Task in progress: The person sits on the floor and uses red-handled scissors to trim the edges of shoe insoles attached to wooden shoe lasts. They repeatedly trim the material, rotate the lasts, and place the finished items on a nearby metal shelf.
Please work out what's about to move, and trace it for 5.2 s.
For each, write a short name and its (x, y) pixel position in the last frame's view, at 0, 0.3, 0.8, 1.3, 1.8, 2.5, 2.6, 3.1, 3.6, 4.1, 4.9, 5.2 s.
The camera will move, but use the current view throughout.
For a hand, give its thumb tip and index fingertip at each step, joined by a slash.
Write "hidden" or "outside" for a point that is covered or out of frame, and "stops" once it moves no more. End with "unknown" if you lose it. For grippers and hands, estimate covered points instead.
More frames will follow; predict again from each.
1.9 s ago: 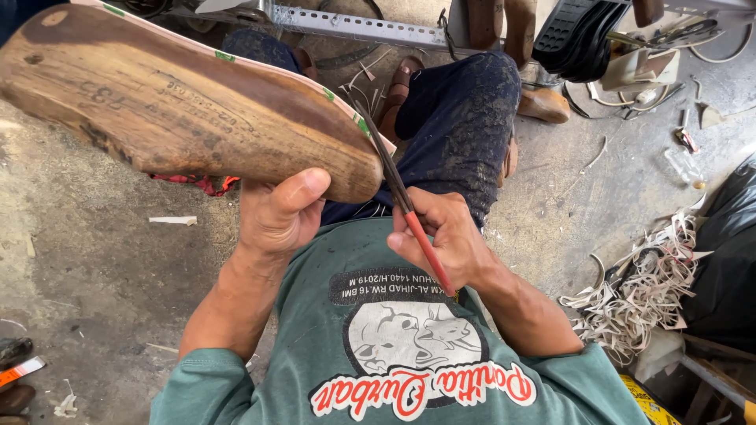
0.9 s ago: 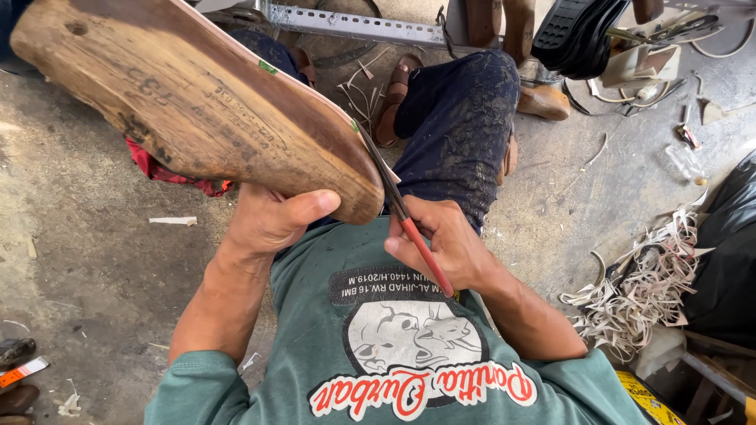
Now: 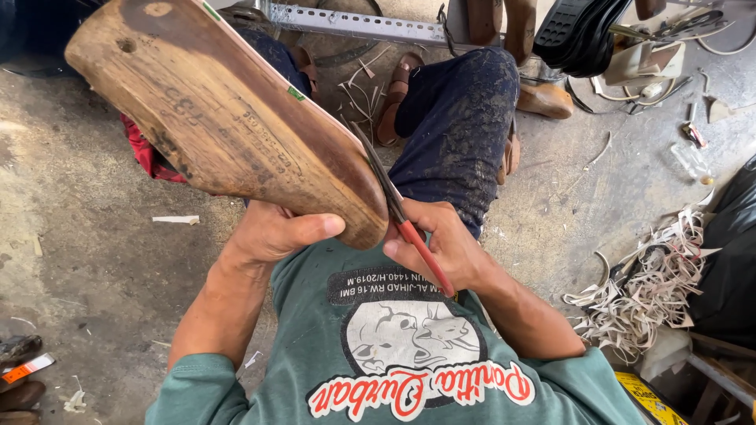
wooden shoe last with attached insole: (224, 116) (226, 118) (234, 122) (261, 125) (266, 130) (270, 136) (275, 137) (293, 138) (294, 141) (294, 153) (310, 161) (311, 165)
left hand: (339, 227)/(339, 183) (334, 225)/(335, 188) (337, 230)/(338, 190) (346, 234)/(351, 201) (341, 242)/(348, 198) (334, 270)/(349, 217) (249, 200)/(289, 135) (222, 131)/(283, 86) (226, 137)/(287, 89) (230, 136)/(291, 93) (254, 142)/(299, 104) (256, 143)/(300, 106)
right hand: (387, 241)/(397, 248) (392, 247)/(406, 254) (390, 249)/(392, 250) (386, 239)/(396, 236) (388, 242)/(398, 244) (396, 248)/(406, 247) (391, 244)/(410, 245) (387, 245)/(402, 248) (387, 248)/(411, 255) stops

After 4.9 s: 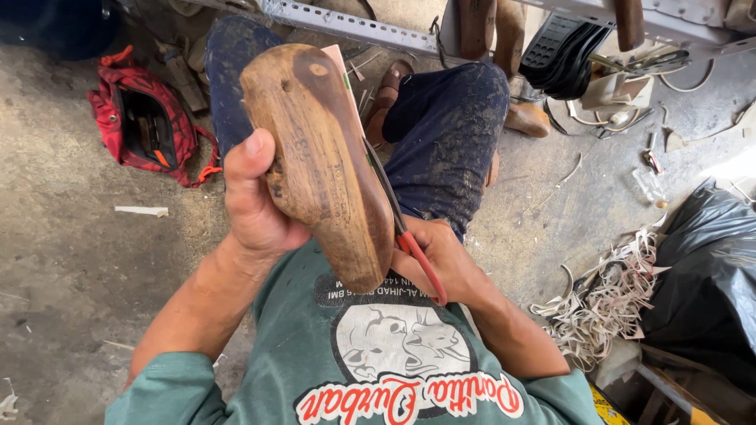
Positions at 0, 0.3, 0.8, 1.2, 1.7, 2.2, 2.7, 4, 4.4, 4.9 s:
wooden shoe last with attached insole: (319, 163) (319, 167) (336, 180) (346, 189) (360, 200) (372, 200) (370, 184) (373, 207) (380, 228) (376, 240)
red-handled scissors: (400, 229) (400, 228) (407, 225) (408, 219) (411, 215) (419, 207) (546, 180) (420, 198) (432, 215) (444, 230)
left hand: (264, 139)/(311, 104) (265, 141)/(312, 106) (281, 154)/(332, 126) (302, 175)/(350, 148) (319, 187)/(364, 162) (335, 195)/(371, 167) (324, 163)/(371, 142) (351, 243)/(403, 145) (361, 289)/(414, 177) (366, 323)/(402, 209)
right hand: (386, 249)/(407, 265) (385, 249)/(406, 266) (387, 242)/(399, 252) (386, 234)/(397, 243) (386, 232)/(402, 238) (390, 224)/(406, 231) (520, 188)/(516, 206) (403, 241)/(415, 212) (412, 266)/(444, 231) (426, 283)/(463, 241)

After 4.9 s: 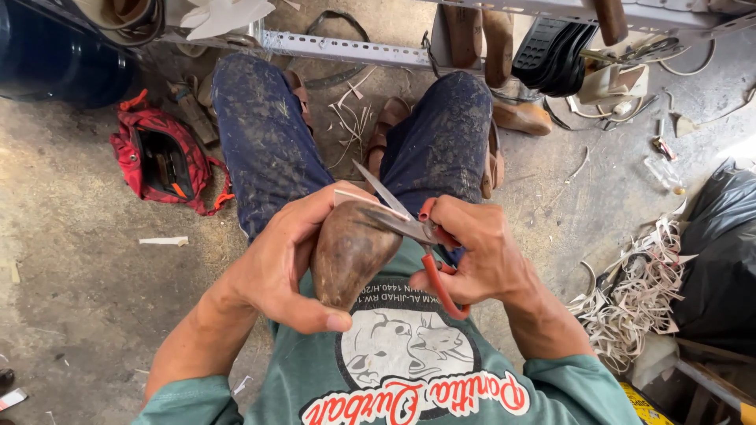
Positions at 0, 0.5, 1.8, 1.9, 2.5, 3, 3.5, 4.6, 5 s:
wooden shoe last with attached insole: (354, 248) (350, 265) (362, 274) (354, 265) (366, 171) (267, 116) (274, 128) (259, 144) (251, 146)
red-handled scissors: (425, 234) (427, 246) (449, 238) (466, 198) (446, 95) (382, 185) (394, 194) (388, 214) (395, 221)
left hand: (347, 325)/(379, 217) (352, 337)/(381, 228) (364, 337)/(390, 245) (359, 326)/(387, 232) (348, 251)/(367, 185) (239, 151)/(285, 97) (254, 177)/(287, 106) (247, 215)/(297, 128) (254, 218)/(279, 139)
right hand: (410, 285)/(446, 243) (420, 294)/(441, 243) (452, 242)/(464, 232) (454, 218)/(479, 217) (420, 117)/(422, 135) (358, 219)/(389, 193) (367, 221)/(416, 217) (363, 259)/(395, 206) (373, 249)/(403, 228)

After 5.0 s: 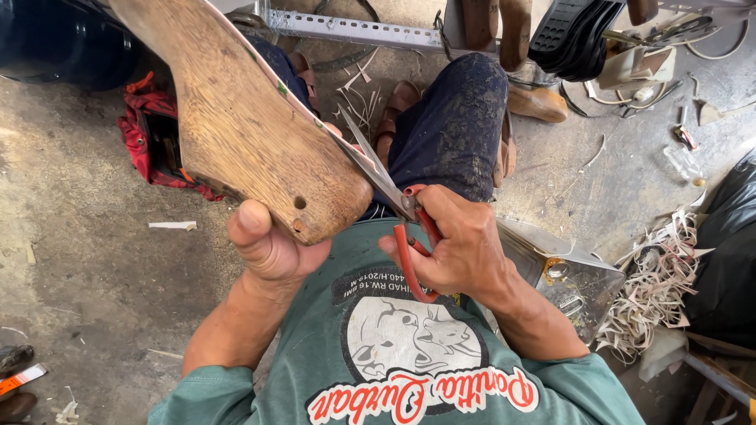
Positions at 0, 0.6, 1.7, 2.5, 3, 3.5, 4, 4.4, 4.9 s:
wooden shoe last with attached insole: (254, 130) (275, 118) (286, 124) (301, 129) (314, 135) (321, 140) (325, 139) (329, 147) (335, 155)
red-handled scissors: (403, 210) (405, 211) (404, 221) (405, 224) (408, 229) (406, 222) (407, 218) (410, 223) (421, 249)
left hand: (257, 206)/(283, 122) (282, 203)/(282, 120) (310, 207)/(311, 115) (280, 136)/(310, 92) (297, 145)/(323, 99) (309, 155)/(330, 102) (309, 162)/(342, 116) (303, 163)/(342, 134) (313, 175)/(350, 150)
right hand: (380, 238)/(411, 218) (387, 246)/(407, 236) (390, 252)/(404, 254) (396, 250)/(413, 258) (395, 251)/(416, 264) (394, 245)/(414, 259) (393, 241)/(412, 253) (398, 244)/(414, 253) (386, 234)/(409, 239)

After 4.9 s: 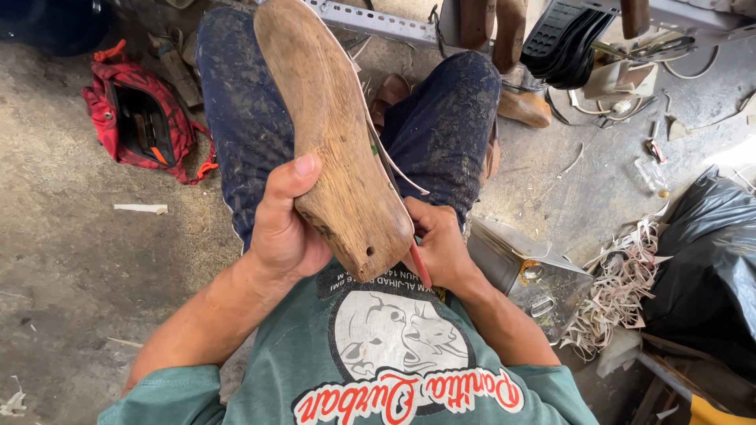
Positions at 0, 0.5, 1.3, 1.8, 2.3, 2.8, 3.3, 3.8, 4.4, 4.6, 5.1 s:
wooden shoe last with attached insole: (338, 146) (344, 155) (351, 159) (354, 161) (356, 157) (358, 161) (360, 162) (335, 238) (273, 92) (278, 104) (288, 114)
red-handled scissors: (415, 248) (418, 266) (400, 181) (410, 176) (409, 174) (410, 174) (408, 180) (458, 103) (400, 222) (403, 233) (394, 242)
left hand: (314, 166)/(352, 143) (320, 172)/(361, 152) (325, 179)/(364, 159) (338, 186)/(364, 147) (348, 189)/(364, 138) (353, 198)/(367, 144) (358, 205)/(370, 142) (307, 168)/(377, 133) (176, 30)/(274, 9) (181, 32)/(283, 35) (200, 61)/(301, 61)
right hand: (380, 231)/(403, 237) (379, 227)/(406, 231) (376, 229)/(402, 227) (390, 203)/(393, 199) (387, 199)/(398, 197) (390, 200)/(400, 203) (395, 196)/(408, 207) (433, 131)/(404, 126) (393, 261)/(404, 262) (400, 274)/(406, 277) (386, 274)/(404, 294)

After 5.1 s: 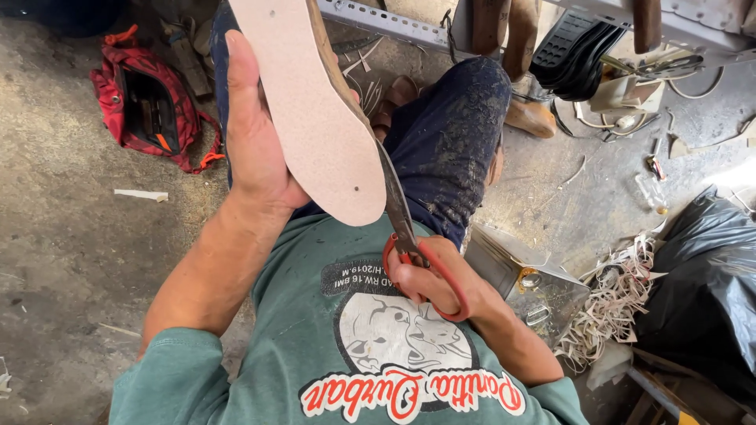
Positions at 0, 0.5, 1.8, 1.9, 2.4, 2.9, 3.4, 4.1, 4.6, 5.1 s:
wooden shoe last with attached insole: (312, 104) (303, 109) (316, 123) (333, 130) (326, 127) (326, 129) (327, 130) (329, 115) (337, 124) (346, 128)
red-handled scissors: (405, 238) (404, 238) (418, 240) (417, 238) (415, 245) (415, 245) (428, 205) (420, 204) (417, 213) (414, 221)
left hand: (230, 45)/(328, 52) (224, 56)/(327, 62) (251, 61)/(354, 72) (272, 71)/(370, 93) (262, 68)/(356, 83) (263, 73)/(357, 87) (265, 73)/(357, 78) (332, 153)/(318, 70) (346, 165)/(291, 71) (350, 175)/(302, 77)
right hand: (396, 270)/(413, 291) (387, 265)/(410, 283) (425, 270)/(414, 283) (413, 269)/(422, 284) (410, 277)/(424, 290) (396, 271)/(429, 281) (408, 234)/(419, 244) (402, 233)/(408, 233) (402, 240)/(419, 244) (396, 242)/(427, 255)

